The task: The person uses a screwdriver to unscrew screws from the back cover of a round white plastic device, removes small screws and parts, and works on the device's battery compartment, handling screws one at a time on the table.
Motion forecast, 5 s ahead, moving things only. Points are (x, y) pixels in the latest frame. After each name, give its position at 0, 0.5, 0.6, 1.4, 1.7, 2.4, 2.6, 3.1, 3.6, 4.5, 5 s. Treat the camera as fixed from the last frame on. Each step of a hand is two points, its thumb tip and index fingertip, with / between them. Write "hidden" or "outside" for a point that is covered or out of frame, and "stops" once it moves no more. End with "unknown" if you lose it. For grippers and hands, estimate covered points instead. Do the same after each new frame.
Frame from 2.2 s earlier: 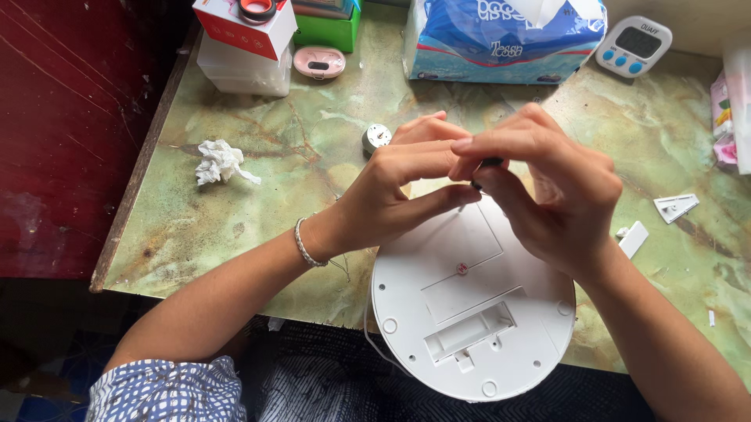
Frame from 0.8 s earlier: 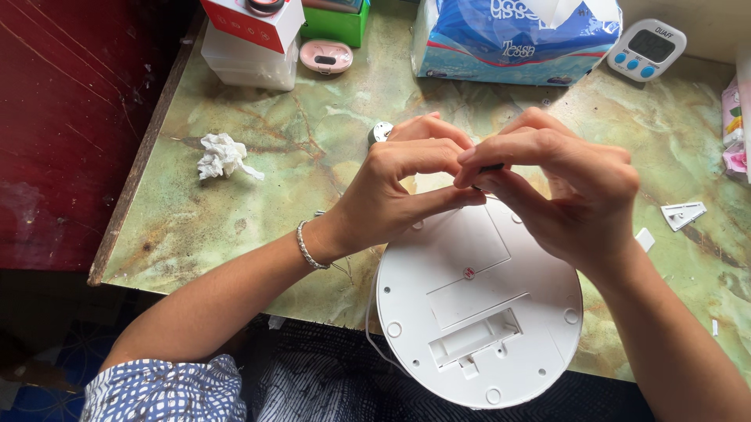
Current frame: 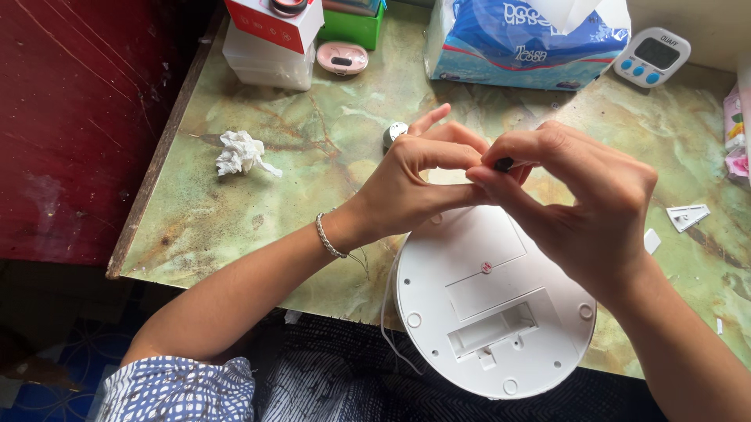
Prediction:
round white plastic device: (495, 298) (495, 298) (495, 298) (496, 289) (488, 298) (496, 223) (493, 207) (496, 194) (497, 187) (504, 193) (508, 206)
black-handled screwdriver: (501, 166) (485, 185) (485, 189) (480, 199) (546, 287) (577, 176) (583, 148) (519, 263) (535, 266) (496, 267) (475, 267)
left hand: (488, 203)/(491, 188) (480, 210)/(485, 170) (467, 225)/(481, 162) (461, 229)/(482, 200) (441, 237)/(456, 188) (423, 322)/(418, 269) (420, 302)/(413, 227) (459, 285)/(456, 181) (465, 285)/(461, 180) (459, 279)/(456, 182) (460, 286)/(456, 189)
right hand: (474, 165)/(495, 153) (518, 206)/(492, 160) (534, 207)/(502, 167) (493, 189)/(539, 193) (555, 295)/(571, 290) (570, 177)/(585, 180) (579, 155)/(591, 159) (531, 278)/(508, 246) (566, 291)/(507, 256) (541, 301)/(507, 258) (487, 273)/(524, 281)

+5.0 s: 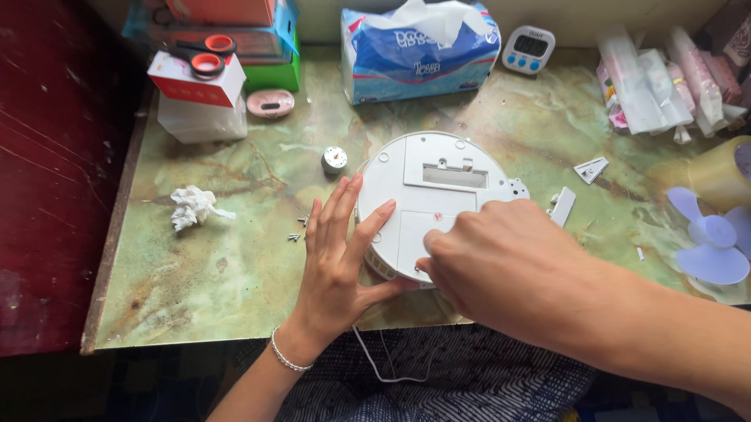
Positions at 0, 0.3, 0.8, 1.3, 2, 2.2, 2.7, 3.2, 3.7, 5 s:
black-handled screwdriver: (420, 267) (432, 252) (428, 257) (433, 261) (437, 236) (432, 239) (414, 263) (439, 247) (432, 257) (443, 252)
left hand: (418, 286)/(389, 203) (420, 283)/(392, 201) (417, 285)/(391, 200) (416, 282)/(392, 199) (417, 284)/(393, 200) (417, 284)/(393, 200) (416, 281)/(392, 200) (413, 279)/(399, 206) (455, 265)/(426, 241) (470, 272)/(447, 235)
right hand: (431, 269)/(463, 269) (472, 262)/(457, 243) (480, 272)/(424, 242) (467, 292)/(438, 254) (432, 253)/(433, 234) (429, 259)/(429, 241) (425, 282)/(424, 263) (420, 257)/(433, 243) (427, 268)/(435, 250) (421, 258)/(451, 256)

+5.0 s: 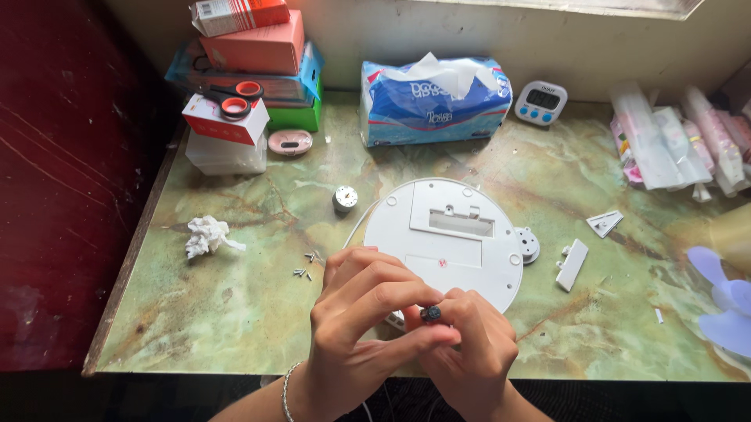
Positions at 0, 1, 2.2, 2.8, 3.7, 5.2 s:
round white plastic device: (442, 252) (442, 252) (450, 251) (446, 247) (445, 252) (463, 249)
black-handled screwdriver: (429, 313) (522, 280) (539, 254) (534, 252) (526, 288) (551, 283)
small metal screw: hidden hidden hidden (313, 255) (372, 198) (365, 210)
left hand: (453, 338)/(429, 300) (401, 292)/(394, 219) (311, 255)/(308, 248) (310, 256)/(304, 250) (370, 200)/(363, 192) (364, 216)/(349, 214)
right hand: (410, 316)/(439, 316) (491, 270)/(495, 269) (519, 253)/(524, 235) (514, 250)/(521, 235) (490, 305)/(525, 263) (508, 286)/(559, 241)

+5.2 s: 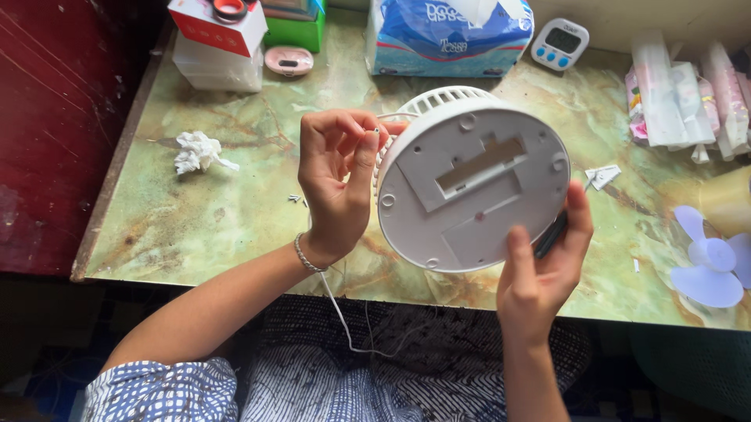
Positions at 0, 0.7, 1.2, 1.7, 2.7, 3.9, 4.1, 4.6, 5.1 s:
round white plastic device: (472, 185) (453, 201) (458, 192) (455, 193) (453, 186) (456, 181) (455, 183) (459, 192) (459, 185)
black-handled screwdriver: (556, 226) (503, 144) (519, 126) (523, 130) (528, 185) (493, 208) (487, 211) (504, 201) (497, 203)
small metal screw: (377, 129) (382, 228) (406, 209) (400, 214) hidden hidden hidden hidden hidden
left hand: (375, 137)/(359, 132) (379, 235)/(377, 221) (398, 212)/(404, 201) (392, 218)/(399, 210) (412, 240)/(426, 205) (435, 248)/(446, 211) (432, 251)/(443, 214) (435, 249)/(437, 214) (433, 262)/(438, 211)
right hand: (512, 226)/(572, 185) (484, 155)/(474, 129) (500, 134)/(490, 112) (507, 134)/(498, 115) (507, 179)/(526, 167) (466, 205)/(472, 202) (466, 208)/(472, 205) (504, 191)/(501, 192) (486, 197)/(501, 192)

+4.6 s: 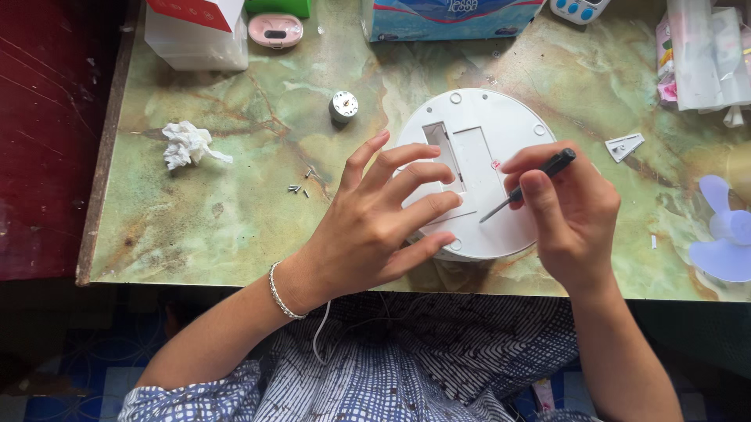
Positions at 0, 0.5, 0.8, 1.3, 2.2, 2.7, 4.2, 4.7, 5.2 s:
round white plastic device: (478, 175) (477, 164) (479, 164) (480, 168) (465, 166) stops
black-handled screwdriver: (530, 184) (522, 187) (524, 189) (535, 179) (456, 181) (451, 184) (426, 187) (434, 191) (427, 182)
left hand: (452, 240)/(453, 201) (448, 250)/(453, 195) (447, 247)/(456, 195) (457, 255)/(462, 193) (389, 201)/(388, 194) (388, 201)/(390, 191) (422, 205)/(413, 184) (424, 208)/(428, 186) (423, 201)/(421, 180)
right hand: (531, 175)/(526, 172) (510, 182)/(525, 173) (510, 181)/(524, 174) (527, 174)/(535, 172) (435, 181)/(459, 159) (431, 188)/(454, 160) (399, 193)/(425, 170) (414, 202)/(433, 169) (413, 194)/(423, 162)

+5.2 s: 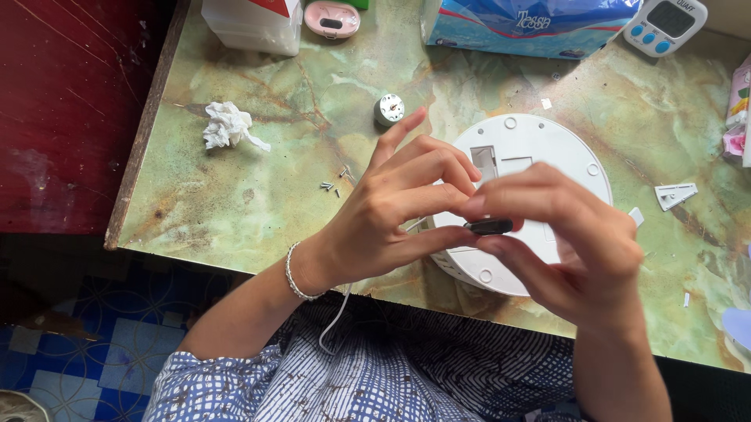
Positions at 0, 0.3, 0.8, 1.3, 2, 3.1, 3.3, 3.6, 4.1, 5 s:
black-handled screwdriver: (486, 226) (484, 227) (464, 218) (475, 230) (472, 229) (473, 233) (468, 234) (471, 227) (485, 240) (509, 263)
left hand: (472, 238)/(475, 217) (468, 243)/(480, 219) (462, 238)/(463, 220) (467, 255)/(467, 223) (469, 243)/(475, 222) (461, 245)/(468, 230) (462, 251)/(477, 214) (450, 262)/(462, 179) (448, 261)/(462, 186) (481, 287)/(449, 211)
right hand: (466, 235)/(486, 206) (456, 229)/(482, 206) (469, 227)/(475, 200) (467, 235)/(486, 213) (473, 235)/(478, 203) (473, 245)/(473, 224) (470, 249)/(464, 220) (529, 276)/(484, 208) (512, 263)/(480, 216) (555, 297)/(520, 248)

